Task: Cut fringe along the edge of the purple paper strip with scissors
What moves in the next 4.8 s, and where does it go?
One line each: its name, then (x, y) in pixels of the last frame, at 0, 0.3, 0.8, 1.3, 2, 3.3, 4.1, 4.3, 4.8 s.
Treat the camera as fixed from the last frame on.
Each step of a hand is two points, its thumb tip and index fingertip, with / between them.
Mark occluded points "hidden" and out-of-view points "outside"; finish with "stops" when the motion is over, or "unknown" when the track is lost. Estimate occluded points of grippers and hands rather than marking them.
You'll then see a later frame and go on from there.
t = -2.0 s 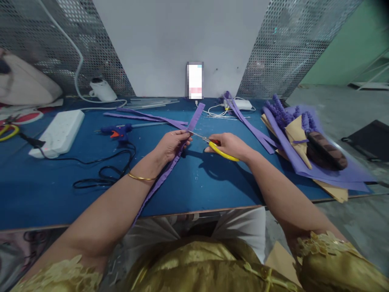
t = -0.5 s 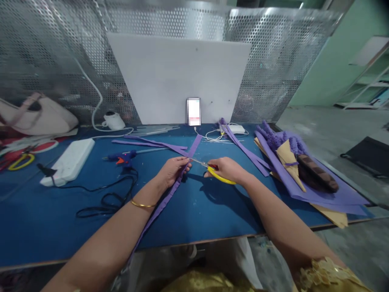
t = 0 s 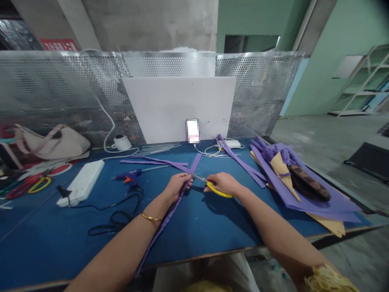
long purple paper strip: (179, 199) (179, 198) (180, 197) (181, 193) (181, 192) stops

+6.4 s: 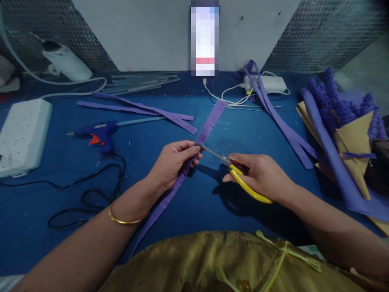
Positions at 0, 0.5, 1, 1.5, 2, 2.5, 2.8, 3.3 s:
right hand: (222, 176)/(233, 173) (222, 176)/(234, 174) (222, 175)/(233, 173) (222, 174)/(231, 169) (221, 175)/(228, 164) (222, 176)/(230, 169) (222, 177)/(236, 175) (223, 174)/(236, 173)

